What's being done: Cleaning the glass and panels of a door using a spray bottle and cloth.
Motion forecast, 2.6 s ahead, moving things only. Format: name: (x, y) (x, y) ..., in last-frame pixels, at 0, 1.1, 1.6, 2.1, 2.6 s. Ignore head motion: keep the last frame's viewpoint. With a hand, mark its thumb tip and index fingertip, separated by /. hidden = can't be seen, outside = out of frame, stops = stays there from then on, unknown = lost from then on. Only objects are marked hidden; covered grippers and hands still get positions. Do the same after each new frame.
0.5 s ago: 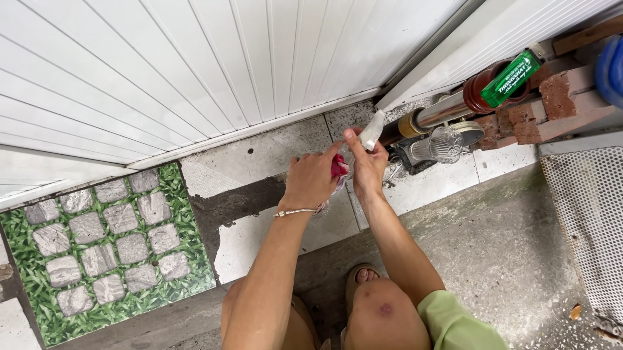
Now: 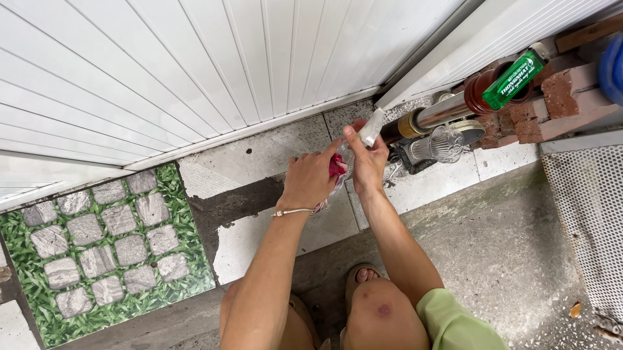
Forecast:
small clear spray bottle: (370, 129) (351, 153) (339, 174) (340, 179) (328, 198)
red and grey cloth: (336, 170) (294, 172) (288, 207) (298, 211) (290, 223)
left hand: (335, 178)/(337, 143) (297, 176)/(294, 158) (309, 183)/(317, 167) (313, 183)/(322, 177) (311, 187)/(296, 205)
right hand: (341, 126)/(350, 126) (323, 152)/(328, 131) (318, 186)/(318, 175) (320, 191)/(319, 184) (308, 201)/(303, 190)

